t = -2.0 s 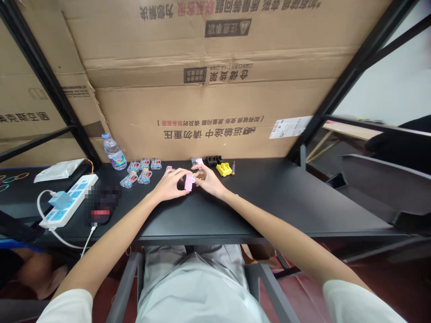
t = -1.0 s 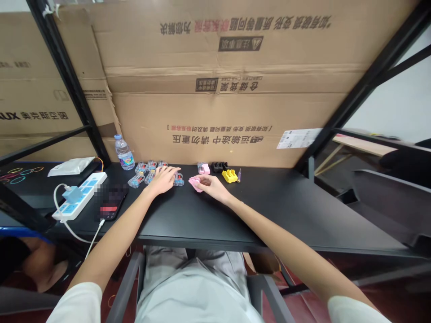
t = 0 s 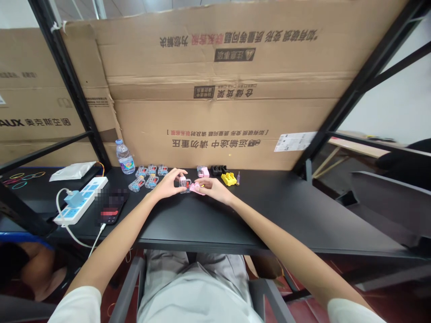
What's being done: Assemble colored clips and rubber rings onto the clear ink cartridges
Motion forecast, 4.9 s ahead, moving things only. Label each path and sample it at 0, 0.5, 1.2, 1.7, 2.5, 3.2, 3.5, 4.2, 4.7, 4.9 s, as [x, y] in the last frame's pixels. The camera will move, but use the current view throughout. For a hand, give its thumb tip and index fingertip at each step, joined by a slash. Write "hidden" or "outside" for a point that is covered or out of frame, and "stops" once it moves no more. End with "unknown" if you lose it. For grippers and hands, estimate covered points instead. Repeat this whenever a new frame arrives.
pink plastic clip: [197, 188] [201, 184] [201, 188] [201, 189] [200, 188] [203, 181] [199, 188] [199, 176] stops
clear cartridge with pink cap: [184, 184] [188, 186] [188, 188] [189, 188] [189, 188] [197, 185] [197, 192] [192, 179] [194, 174] [193, 175]
left hand: [186, 188]/[187, 175] [189, 192]/[191, 181] [192, 195]/[193, 183] [193, 197]/[193, 190] [193, 196]/[194, 191] [190, 183]/[194, 175] [193, 190]/[198, 182] [186, 176]/[184, 180] [188, 178]/[187, 183] [191, 182]/[189, 186]
right hand: [195, 189]/[194, 183] [199, 189]/[196, 180] [198, 194]/[195, 186] [197, 196]/[195, 188] [196, 196]/[194, 188] [204, 176]/[201, 173] [199, 180]/[193, 182] [203, 177]/[205, 183] [205, 174]/[208, 181] [201, 177]/[204, 185]

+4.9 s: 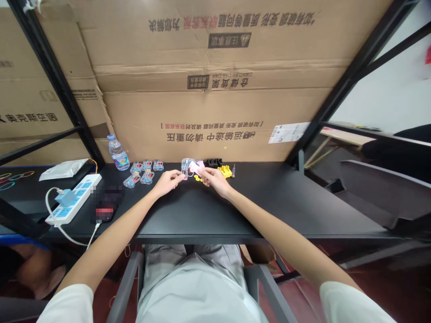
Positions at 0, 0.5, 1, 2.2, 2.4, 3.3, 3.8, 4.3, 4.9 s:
pink plastic clip: [195, 168] [197, 166] [194, 166] [193, 171] [192, 175] [187, 170] [182, 174] [183, 174] [191, 166]
clear cartridge with pink cap: [187, 168] [187, 165] [185, 163] [183, 170] [185, 168] [181, 166] [177, 170] [179, 172] [187, 165]
left hand: [187, 176]/[185, 180] [181, 168]/[180, 174] [184, 172]/[181, 176] [186, 180]/[182, 183] [189, 181]/[189, 182] [185, 176]/[181, 182] [182, 178]/[173, 186] [177, 180]/[174, 183] [168, 179]/[165, 167]
right hand: [197, 171]/[200, 178] [201, 167]/[205, 177] [196, 171]/[198, 179] [195, 176]/[195, 178] [190, 181]/[191, 182] [193, 177]/[191, 175] [189, 190]/[182, 182] [187, 191]/[182, 185] [191, 181]/[191, 177]

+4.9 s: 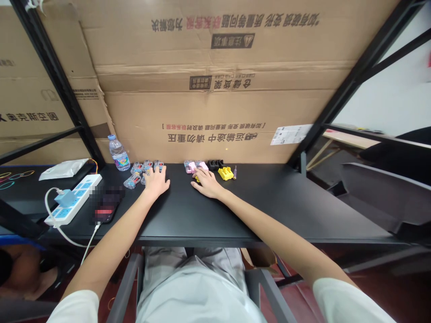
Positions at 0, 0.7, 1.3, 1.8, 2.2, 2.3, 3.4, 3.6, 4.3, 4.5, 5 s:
yellow plastic clip: [224, 174] [224, 174] [224, 174] [224, 174] [224, 174] [224, 174] [225, 169] [217, 170] [195, 175] [195, 176] [192, 163]
clear cartridge with yellow cap: [145, 179] [179, 181] [178, 178] [178, 178] [178, 178] [178, 178] [178, 182] [177, 181] [173, 174] stops
clear cartridge with red and blue insides: [159, 166] [159, 166] [169, 165] [169, 165] [162, 166] stops
left hand: [168, 180]/[166, 168] [183, 188]/[187, 179] [172, 175]/[172, 170] [174, 172]/[176, 167] [170, 174]/[168, 165] [169, 174]/[166, 167] [182, 183]/[184, 182] [180, 183]/[181, 181] [194, 194]/[194, 176] [195, 194]/[193, 175] [191, 195]/[189, 178]
right hand: [192, 183]/[192, 179] [220, 170]/[222, 172] [215, 168]/[214, 166] [212, 170]/[209, 169] [210, 171]/[209, 170] [211, 172]/[209, 171] [218, 169]/[221, 172] [216, 168]/[218, 172] [196, 178]/[196, 183] [204, 175]/[204, 182] [209, 181]/[208, 185]

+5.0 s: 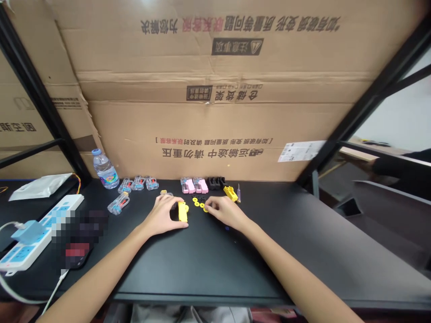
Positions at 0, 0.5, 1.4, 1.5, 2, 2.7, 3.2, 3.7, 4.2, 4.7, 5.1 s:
yellow rubber ring: [205, 209] [205, 209] [205, 209] [205, 209] [207, 210] [210, 209] [204, 215] [198, 220] [195, 212] stops
left hand: [186, 225]/[184, 202] [183, 223]/[183, 200] [191, 223]/[187, 202] [191, 222]/[187, 201] [189, 225]/[187, 198] [195, 225]/[191, 209] [192, 223]/[193, 206] [190, 221]/[190, 202] [190, 221]/[194, 203] stops
right hand: [207, 206]/[206, 209] [211, 197]/[210, 204] [208, 197]/[207, 202] [210, 197]/[208, 202] [205, 206]/[207, 209] [208, 204]/[206, 207] [202, 212]/[200, 216] [199, 217]/[197, 217] [195, 211]/[195, 210] [194, 209]/[195, 209] [194, 207]/[198, 204]

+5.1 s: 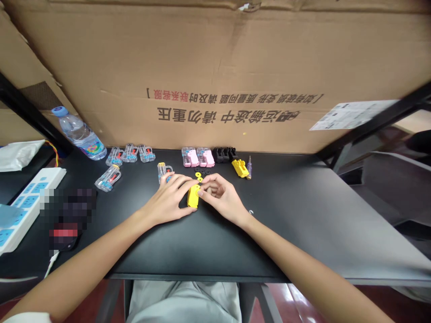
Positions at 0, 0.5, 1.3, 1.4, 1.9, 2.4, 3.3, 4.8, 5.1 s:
yellow rubber ring: [206, 181] [206, 181] [202, 193] [202, 193] [199, 190] [200, 188] [200, 194] hidden hidden
left hand: [194, 207]/[200, 184] [190, 201]/[194, 182] [190, 201]/[195, 182] [190, 201]/[195, 182] [191, 203]/[198, 183] [193, 204]/[200, 184] [194, 203]/[202, 186] [190, 194]/[193, 190] [188, 191]/[191, 191]
right hand: [197, 191]/[202, 184] [212, 179]/[207, 177] [201, 194]/[196, 190] [201, 193]/[197, 192] [200, 189]/[195, 188] [195, 194]/[193, 190] [196, 193]/[195, 191] [202, 191]/[198, 189] [206, 194]/[199, 188]

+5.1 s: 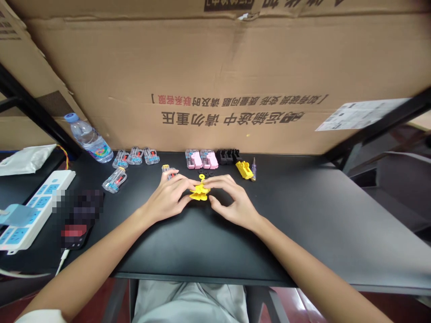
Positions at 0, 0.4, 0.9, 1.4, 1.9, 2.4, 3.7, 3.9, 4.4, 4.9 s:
yellow plastic clip: [199, 193] [204, 191] [207, 188] [209, 188] [206, 190] [205, 191] [207, 196] [209, 189] [202, 190] [207, 182]
clear cartridge with yellow cap: [169, 173] [169, 173] [171, 177] [186, 190] [188, 188] [189, 186] [199, 204] [203, 197] [193, 183] [196, 174]
left hand: [192, 193]/[195, 192] [190, 188]/[195, 178] [177, 183]/[176, 163] [189, 196]/[198, 179] [189, 197]/[193, 181] [192, 195]/[191, 187] [191, 193]/[201, 185] [192, 193]/[197, 185] [201, 199]/[187, 204] [192, 186]/[185, 189]
right hand: [209, 196]/[202, 189] [209, 193]/[207, 187] [206, 192]/[208, 185] [205, 193]/[208, 187] [203, 196]/[207, 190] [201, 197]/[210, 193] [207, 190]/[195, 188] [211, 182]/[198, 183] [204, 193]/[202, 190] [206, 190]/[206, 192]

